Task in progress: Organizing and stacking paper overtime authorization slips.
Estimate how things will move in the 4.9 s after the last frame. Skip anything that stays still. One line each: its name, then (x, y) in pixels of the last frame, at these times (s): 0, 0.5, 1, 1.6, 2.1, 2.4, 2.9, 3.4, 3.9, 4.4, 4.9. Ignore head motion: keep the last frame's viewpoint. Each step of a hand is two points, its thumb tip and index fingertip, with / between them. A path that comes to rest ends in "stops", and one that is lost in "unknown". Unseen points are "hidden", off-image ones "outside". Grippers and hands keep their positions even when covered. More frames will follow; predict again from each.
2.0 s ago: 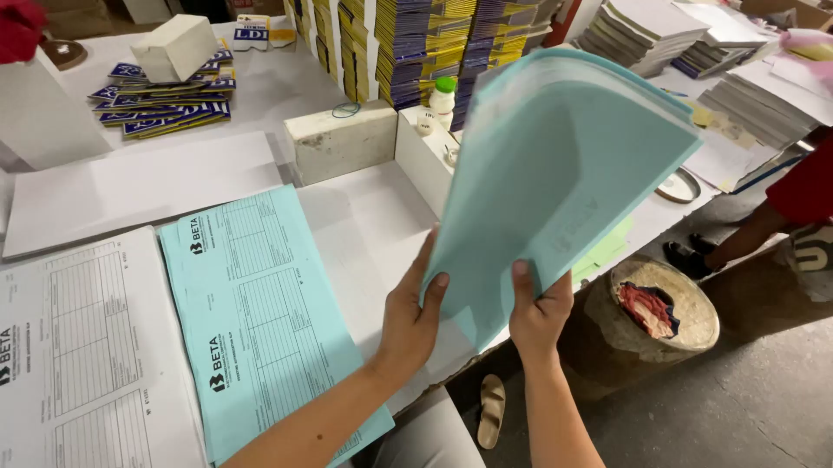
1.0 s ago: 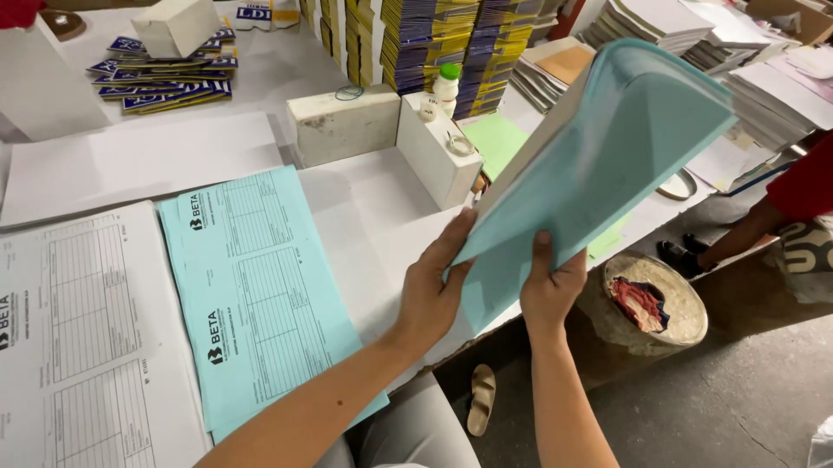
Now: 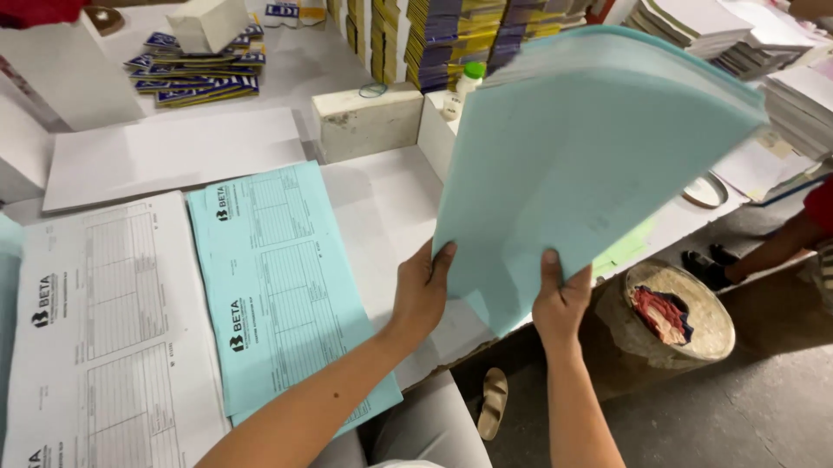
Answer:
stack of light blue paper slips: (579, 175) (228, 346) (210, 452) (277, 419) (286, 418) (285, 417) (186, 401) (234, 416) (213, 441) (245, 385) (222, 419)
left hand: (454, 240)/(453, 222) (339, 464)/(324, 397) unknown
right hand: (550, 250)/(564, 231) (328, 295)/(309, 263) (229, 370)/(206, 361) (391, 302)/(396, 275) (366, 354)/(375, 306) (381, 359)/(364, 323) (448, 339)/(442, 306) (411, 349)/(417, 325) (406, 355)/(415, 318) (363, 321)/(372, 289) (344, 365)/(320, 331)

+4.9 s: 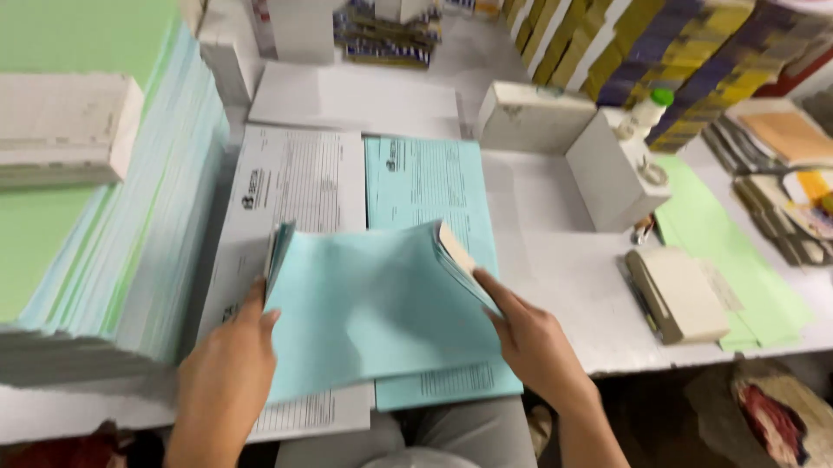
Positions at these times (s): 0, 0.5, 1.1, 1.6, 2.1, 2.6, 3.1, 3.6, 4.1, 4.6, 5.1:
stack of light blue paper slips: (377, 309) (379, 309) (382, 324) (393, 315) (414, 292) (409, 307) (373, 297) (391, 310) (409, 310) (407, 245) (446, 264)
left hand: (271, 307)/(253, 281) (184, 338)/(195, 330) (198, 345)/(191, 331) (218, 339)/(203, 308) (216, 331)/(212, 306) (217, 330)/(211, 299) (270, 301)/(247, 281) (262, 316)/(244, 310) (209, 348)/(210, 324) (233, 227)/(211, 223) (442, 101)/(460, 95)
right hand: (494, 300)/(483, 261) (571, 305)/(561, 289) (563, 326)/(573, 308) (564, 320)/(572, 294) (577, 303)/(589, 277) (566, 303)/(573, 293) (496, 294)/(496, 255) (528, 295)/(528, 269) (580, 318)/(592, 285) (566, 295)/(578, 282) (517, 375)/(523, 346)

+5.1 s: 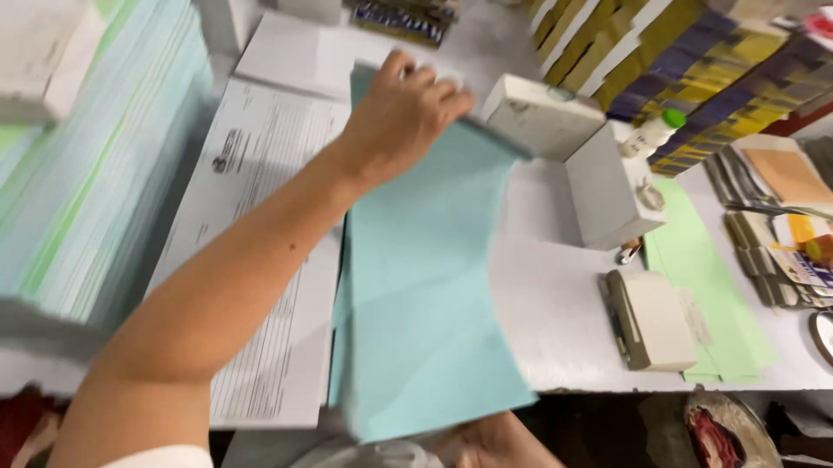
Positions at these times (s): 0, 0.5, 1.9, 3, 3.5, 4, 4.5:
stack of light blue paper slips: (423, 273) (418, 255) (803, 304) (775, 213) (759, 216) (786, 244) (788, 258)
left hand: (445, 96)/(465, 92) (433, 127)/(448, 102) (785, 202)/(814, 178) (642, 202)/(633, 173) (616, 215)/(625, 170) (646, 248)/(677, 190) (633, 265)/(667, 204)
right hand: (481, 399)/(491, 366) (468, 179)/(469, 169) outside (743, 291)/(743, 271) (690, 287)/(685, 276) (703, 286)/(698, 271) (708, 288)/(721, 274)

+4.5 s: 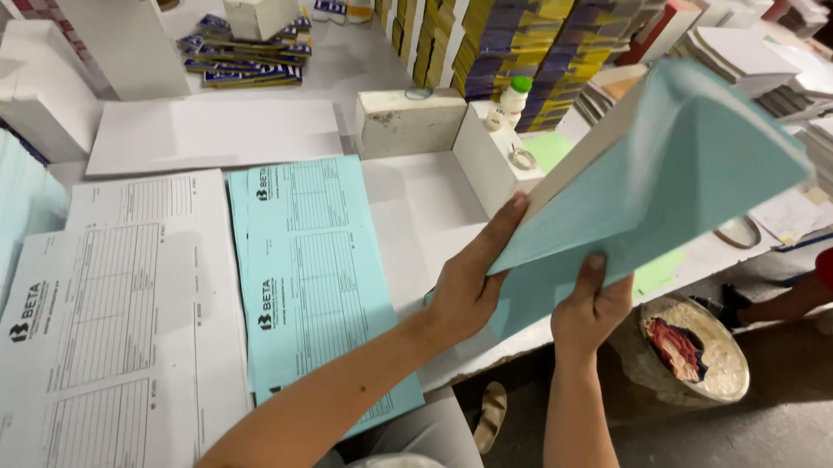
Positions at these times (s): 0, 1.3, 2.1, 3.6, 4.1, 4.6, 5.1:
stack of light blue paper slips: (638, 208) (617, 174) (613, 203) (580, 145) (605, 181) (211, 318) (260, 428)
left hand: (511, 257)/(514, 192) (493, 244)/(482, 189) (496, 260)/(486, 201) (471, 258)/(482, 235) (472, 263)/(475, 217) (373, 434)/(374, 359) outside
right hand: (590, 254)/(600, 236) (575, 256)/(595, 233) (567, 262)/(579, 247) (581, 236)/(585, 230) (562, 243)/(564, 232) (344, 269)/(308, 238) (289, 333)/(253, 333)

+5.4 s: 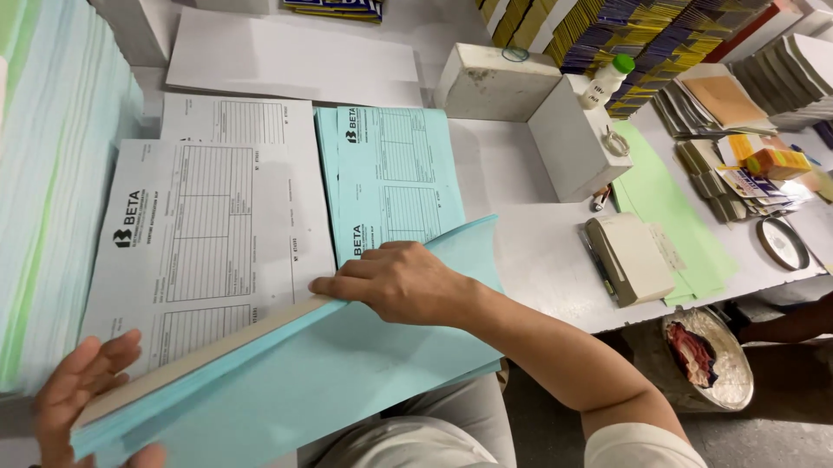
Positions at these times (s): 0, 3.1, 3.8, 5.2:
stack of light blue paper slips: (306, 371) (297, 316) (291, 328) (383, 334)
right hand: (346, 291)/(317, 286) (502, 285)/(502, 276) (450, 305)/(459, 297) unknown

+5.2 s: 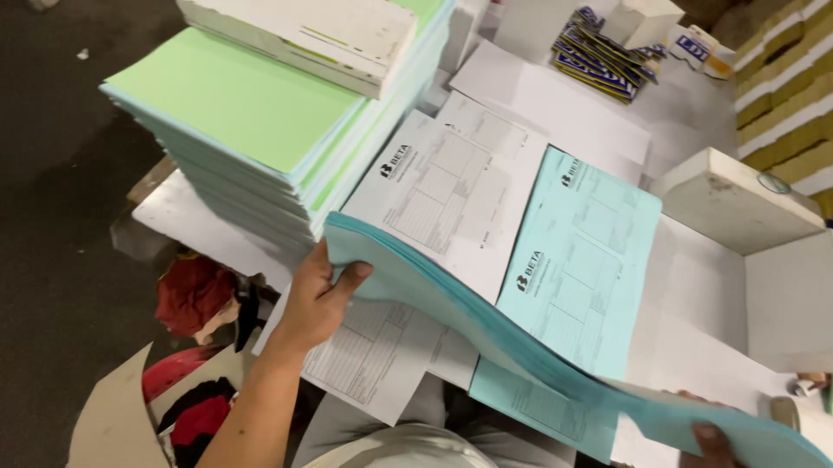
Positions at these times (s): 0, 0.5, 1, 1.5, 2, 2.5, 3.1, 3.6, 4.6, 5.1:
stack of light blue paper slips: (547, 364) (549, 362) (538, 330) (503, 305) (483, 305) (486, 319) (510, 308) (501, 282) (519, 303) (563, 318)
white and beige cardboard sheet: (553, 110) (553, 110) (553, 110) (553, 110) (553, 110) (553, 98) (565, 110) (553, 152) (509, 301) (546, 281)
left hand: (369, 266)/(373, 252) (373, 279)/(375, 238) (380, 256)/(377, 234) (395, 240)/(374, 229) (381, 252)/(363, 245) (365, 275)/(348, 266) (398, 252)/(378, 240) (402, 224)/(377, 196) (425, 236)/(411, 209) (565, 339)/(545, 291)

